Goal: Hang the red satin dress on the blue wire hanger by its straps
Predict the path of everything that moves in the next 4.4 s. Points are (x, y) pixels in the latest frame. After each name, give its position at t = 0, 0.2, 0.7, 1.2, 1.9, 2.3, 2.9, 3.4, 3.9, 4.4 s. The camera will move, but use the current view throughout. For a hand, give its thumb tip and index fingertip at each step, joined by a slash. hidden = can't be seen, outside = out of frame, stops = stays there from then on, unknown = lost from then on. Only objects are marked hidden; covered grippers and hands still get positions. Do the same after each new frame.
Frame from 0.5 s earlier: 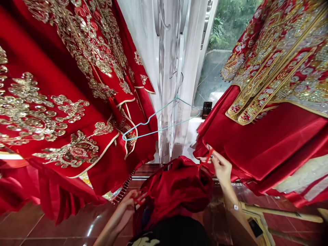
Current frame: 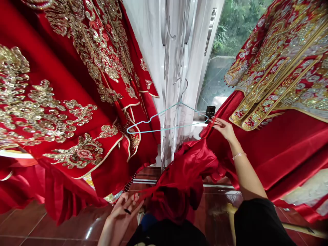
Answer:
red satin dress: (180, 176) (181, 173) (174, 185) (162, 181) (164, 180) (168, 178) (169, 177) (168, 173) (170, 168) (174, 172)
blue wire hanger: (175, 118) (176, 117) (176, 120) (185, 121) (186, 122) (181, 119) (179, 119) (179, 119) (178, 118) (180, 121)
left hand: (128, 209)/(127, 197) (128, 199)/(122, 194) (118, 173)/(112, 163) (114, 117)/(114, 115) (148, 106)/(146, 99) (146, 158)/(150, 158) (135, 164)/(134, 164) (128, 149)/(128, 148) (135, 121)/(129, 117) (150, 117)/(148, 115)
right hand: (212, 126)/(213, 118) (205, 122)/(207, 113) (205, 132)/(201, 131) (215, 129)/(214, 126) (216, 130)/(213, 128) (215, 134)/(212, 127) (206, 162)/(204, 160) (214, 159)/(216, 149) (221, 141)/(250, 128) (220, 126)/(235, 104)

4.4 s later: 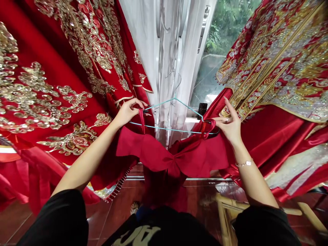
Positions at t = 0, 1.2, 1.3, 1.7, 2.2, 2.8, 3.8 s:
red satin dress: (168, 163) (165, 159) (164, 155) (161, 154) (167, 151) (172, 155) (166, 151)
left hand: (145, 110)/(142, 108) (134, 118)/(122, 120) (137, 117)/(124, 117) (131, 116)/(118, 114) (159, 107)/(152, 104) (174, 119)/(180, 114) (186, 135)/(193, 137)
right hand: (211, 120)/(225, 99) (201, 120)/(197, 114) (199, 120)/(198, 116) (197, 117)/(199, 119) (198, 118)/(199, 121) (217, 124)/(213, 116) (185, 91)/(186, 83)

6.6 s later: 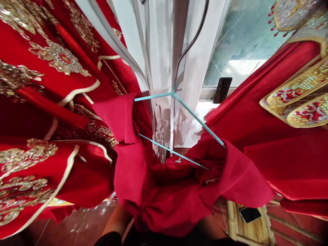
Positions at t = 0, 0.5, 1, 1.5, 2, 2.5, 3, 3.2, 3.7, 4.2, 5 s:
red satin dress: hidden hidden (176, 176) (169, 182) (173, 180) (170, 181) (166, 177) (159, 176) (157, 177) (168, 186) (176, 196)
blue wire hanger: (173, 124) (173, 124) (173, 124) (176, 116) (178, 118) (179, 121) (178, 122) (174, 121) (173, 127) (176, 142) (185, 158)

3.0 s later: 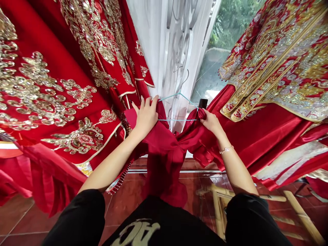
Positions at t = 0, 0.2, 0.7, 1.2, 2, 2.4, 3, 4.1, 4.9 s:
red satin dress: (168, 149) (164, 148) (162, 150) (170, 153) (175, 156) (173, 158) (172, 157) (181, 178) (164, 179)
blue wire hanger: (178, 109) (177, 108) (177, 109) (179, 112) (182, 114) (181, 115) (179, 117) (175, 110) (175, 110)
left hand: (152, 113)/(158, 97) (153, 112)/(158, 97) (154, 114)/(158, 97) (148, 109)/(151, 100) (150, 112)/(151, 106) (148, 111)/(149, 103) (132, 107)/(135, 102) (142, 158)/(143, 162) (180, 169)/(176, 161)
right hand: (201, 120)/(201, 109) (201, 120)/(201, 111) (205, 120)/(206, 114) (218, 121)/(216, 122) (218, 126)/(215, 126) (218, 127)/(215, 127) (222, 129)/(225, 129) (209, 159)/(211, 161) (182, 167)/(184, 170)

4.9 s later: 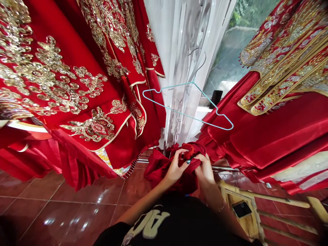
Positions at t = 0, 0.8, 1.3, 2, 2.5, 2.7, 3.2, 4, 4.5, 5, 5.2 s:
red satin dress: (173, 169) (177, 175) (176, 176) (187, 158) (183, 157) (183, 157) (175, 166) (169, 157) (181, 134) (190, 124) (188, 131)
blue wire hanger: (189, 102) (189, 102) (189, 102) (189, 102) (189, 96) (188, 98) (193, 97) (190, 102) (191, 92) (197, 91) (196, 90)
left hand: (189, 161)/(185, 153) (187, 163)/(192, 153) (180, 161)/(187, 156) (148, 138)/(134, 123) (147, 162)/(122, 154) (147, 161)/(124, 155) (138, 145)/(111, 126) (158, 87)/(158, 79) (160, 94)/(160, 102) (162, 95)/(162, 99) (159, 94)/(158, 95)
right hand: (192, 160)/(194, 163) (199, 165)/(194, 156) (184, 162)/(184, 165) (231, 111)/(234, 104) (212, 104)/(210, 99) (215, 109)/(213, 103) (215, 113)/(213, 112) (221, 117)/(216, 116) unknown

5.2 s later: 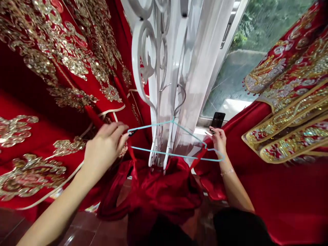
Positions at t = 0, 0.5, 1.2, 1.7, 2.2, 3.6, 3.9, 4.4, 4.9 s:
red satin dress: (161, 191) (157, 201) (147, 215) (148, 214) (144, 216) (153, 197) (155, 197) (152, 198) (148, 197)
blue wire hanger: (173, 138) (162, 149) (162, 149) (162, 149) (162, 149) (175, 134) (178, 132) (175, 133) (173, 129)
left hand: (127, 133)/(130, 131) (125, 201)/(127, 203) (99, 202)/(98, 199) (92, 194)/(100, 190) (89, 154)/(87, 152) (120, 141)/(133, 136) (126, 133)/(139, 128) (117, 145)/(125, 131) (106, 188)/(107, 186)
right hand: (212, 133)/(214, 132) (192, 187)/(189, 177) (213, 194)/(213, 188) (216, 201)/(217, 195) (234, 183)/(278, 169) (221, 163)/(259, 131) (221, 174)/(260, 133) (255, 153)/(263, 126) (220, 166)/(210, 149)

